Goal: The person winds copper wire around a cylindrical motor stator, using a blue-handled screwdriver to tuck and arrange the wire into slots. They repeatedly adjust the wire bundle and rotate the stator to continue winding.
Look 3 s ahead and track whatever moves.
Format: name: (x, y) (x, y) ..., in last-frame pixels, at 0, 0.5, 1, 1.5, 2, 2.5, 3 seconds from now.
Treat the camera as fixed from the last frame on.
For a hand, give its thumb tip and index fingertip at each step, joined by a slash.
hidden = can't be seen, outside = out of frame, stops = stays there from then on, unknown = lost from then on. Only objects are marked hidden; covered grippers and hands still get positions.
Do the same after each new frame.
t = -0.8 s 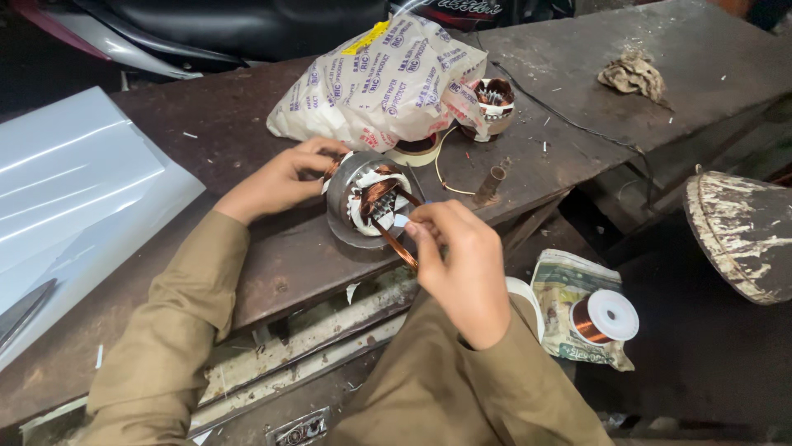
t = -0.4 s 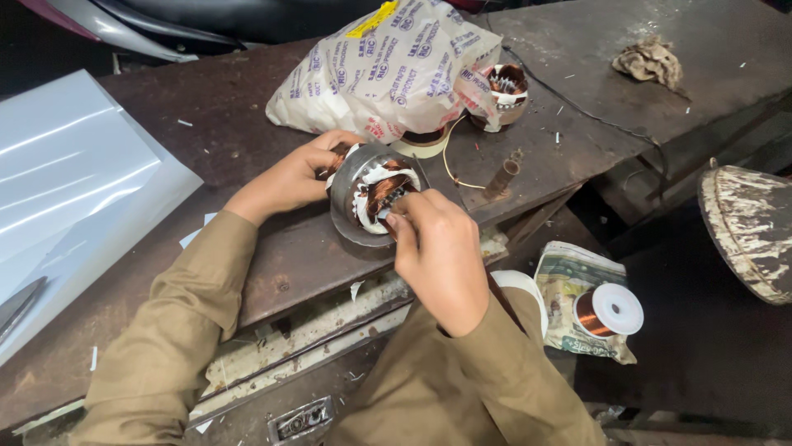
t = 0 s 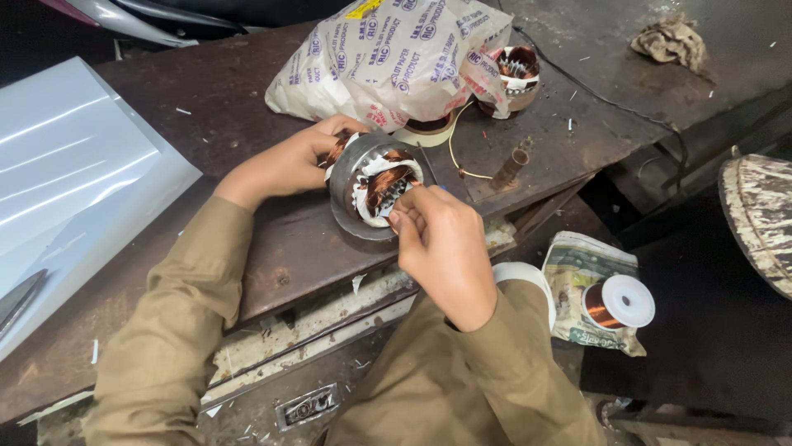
looped copper wire bundle: (499, 284) (498, 277) (497, 271) (435, 199) (462, 236) (477, 246) (479, 258)
left hand: (351, 184)/(371, 161) (341, 186)/(357, 175) (343, 185)/(363, 163) (338, 186)/(351, 174) (338, 185)/(351, 175) (338, 188)/(352, 179) (350, 167)/(358, 134)
right hand: (395, 215)/(403, 214) (397, 215)/(403, 212) (390, 211)/(394, 205) (395, 220)/(399, 216) (398, 229)/(396, 221) (404, 246)/(389, 213) (410, 257)/(409, 233)

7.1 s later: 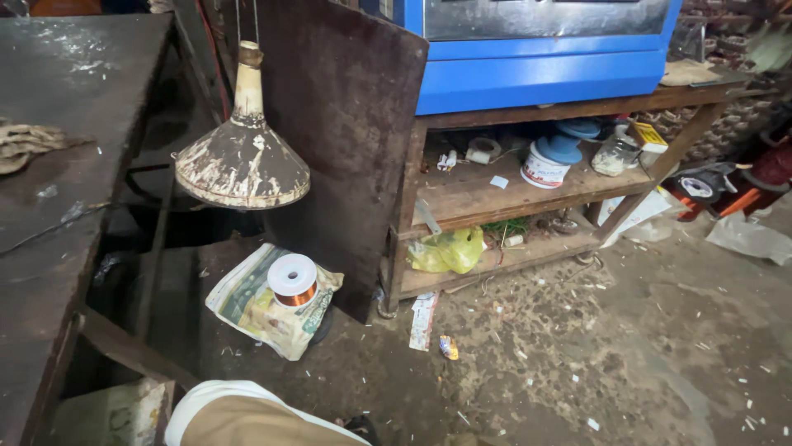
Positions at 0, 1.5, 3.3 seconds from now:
looped copper wire bundle: hidden outside (60, 434)
left hand: (100, 333)/(80, 296) outside outside

